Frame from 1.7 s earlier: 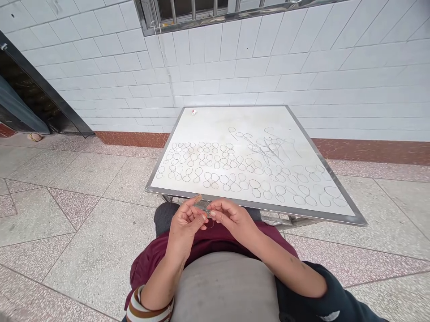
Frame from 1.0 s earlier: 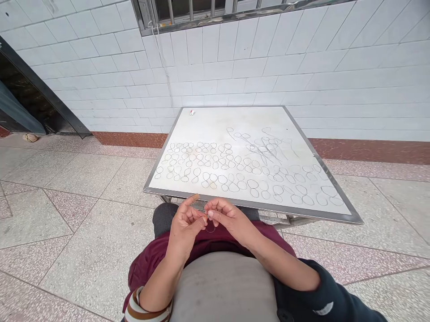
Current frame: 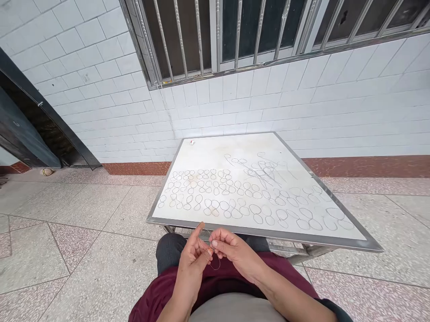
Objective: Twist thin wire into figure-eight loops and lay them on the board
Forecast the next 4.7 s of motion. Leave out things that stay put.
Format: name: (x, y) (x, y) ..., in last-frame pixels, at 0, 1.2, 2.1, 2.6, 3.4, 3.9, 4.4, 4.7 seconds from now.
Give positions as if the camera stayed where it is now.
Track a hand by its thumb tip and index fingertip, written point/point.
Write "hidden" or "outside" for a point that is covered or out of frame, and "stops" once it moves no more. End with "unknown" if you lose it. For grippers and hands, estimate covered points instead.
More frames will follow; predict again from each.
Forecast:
thin wire piece: (214, 258) (257, 241) (206, 237) (185, 233) (193, 246) (203, 251) (203, 244) (201, 242)
left hand: (212, 245)/(203, 223) (256, 233)/(244, 208) (205, 230)/(199, 212) (183, 227)/(180, 214) (192, 241)/(184, 222) (202, 244)/(194, 224) (201, 240)/(194, 223) (199, 238)/(192, 223)
right hand: (212, 239)/(211, 243) (255, 221)/(249, 222) (206, 218)/(202, 217) (182, 220)/(180, 218) (190, 229)/(187, 229) (201, 228)/(198, 231) stops

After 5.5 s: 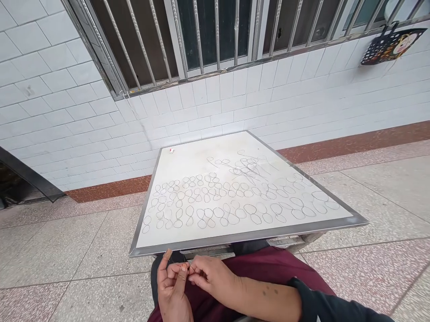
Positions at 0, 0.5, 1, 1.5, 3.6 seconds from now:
thin wire piece: (187, 270) (190, 270) (199, 272) (198, 233) (159, 180)
left hand: (183, 263)/(167, 250) (188, 266)/(173, 250) (196, 271)/(183, 251) (198, 268)/(202, 260) unknown
right hand: (191, 277)/(193, 278) (195, 268)/(196, 267) (197, 266)/(200, 267) (198, 232)/(200, 234) (203, 275)/(200, 286)

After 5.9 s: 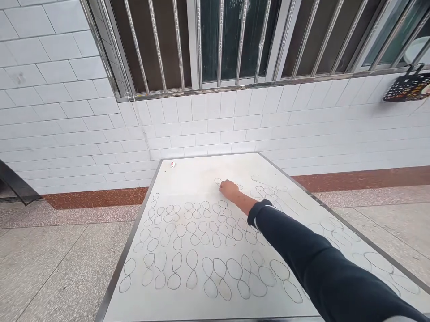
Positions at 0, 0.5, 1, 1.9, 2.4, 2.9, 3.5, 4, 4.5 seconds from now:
thin wire piece: (220, 184) (218, 184) (217, 258) outside outside outside outside outside outside
right hand: (219, 189)/(221, 186) (217, 187)/(219, 184) (218, 251)/(211, 248) outside outside outside outside outside outside

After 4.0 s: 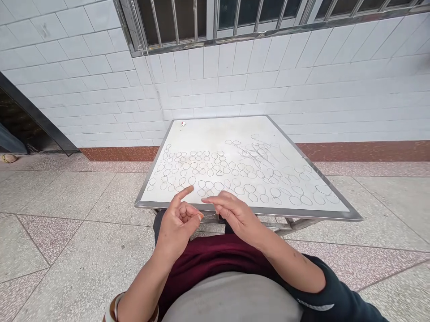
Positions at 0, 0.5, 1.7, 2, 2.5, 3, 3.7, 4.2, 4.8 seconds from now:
thin wire piece: (207, 213) (206, 216) (206, 207) (204, 205) (206, 203) (203, 202) (202, 203) (203, 199) (208, 193)
left hand: (204, 214)/(192, 189) (206, 217)/(202, 190) (209, 205)/(201, 188) (204, 203)/(196, 186) (209, 204)/(201, 186) (204, 202)/(197, 185) (197, 204)/(202, 177) (202, 201)/(205, 169) (205, 197)/(202, 175)
right hand: (218, 206)/(205, 204) (215, 211)/(206, 216) (211, 206)/(209, 207) (210, 202)/(206, 205) (212, 199)/(207, 201) (212, 199)/(208, 201) (207, 203)/(204, 203) (206, 200)/(203, 197) (211, 193)/(213, 194)

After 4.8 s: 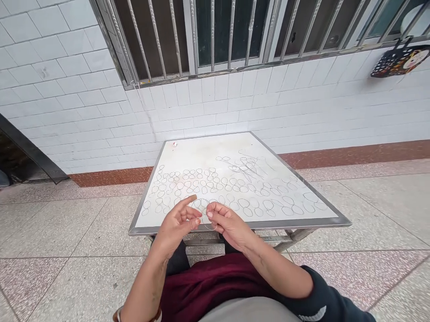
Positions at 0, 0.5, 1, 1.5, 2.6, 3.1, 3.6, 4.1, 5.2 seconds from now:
thin wire piece: (204, 214) (203, 218) (201, 223) (204, 221) (201, 231) (204, 238) (204, 242) (207, 250) (210, 248)
left hand: (201, 218)/(196, 196) (198, 219)/(193, 206) (196, 218)/(191, 210) (201, 216)/(197, 208) (203, 225)/(189, 206) (204, 228)/(192, 207) (206, 231)/(190, 207) (211, 238)/(198, 211) (210, 238)/(198, 211)
right hand: (207, 213)/(209, 214) (206, 216)/(208, 218) (204, 222)/(205, 223) (204, 216)/(206, 217) (201, 216)/(195, 217) (202, 218)/(199, 222) (203, 223)/(197, 227) (207, 226)/(207, 239) (211, 241)/(203, 235)

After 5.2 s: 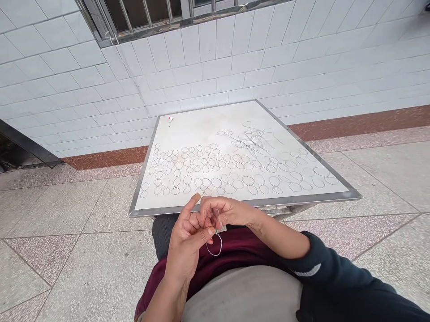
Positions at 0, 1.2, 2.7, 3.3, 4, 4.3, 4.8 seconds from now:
thin wire piece: (214, 236) (200, 222) (202, 227) (194, 224) (193, 223) stops
left hand: (214, 226)/(198, 196) (197, 221)/(186, 201) (201, 221)/(187, 198) (194, 218)/(188, 206) stops
right hand: (215, 230)/(205, 221) (198, 218)/(192, 212) (200, 210)/(195, 213) (201, 223)/(193, 224) (202, 219)/(195, 223) (202, 219)/(195, 224) (199, 221)/(196, 213)

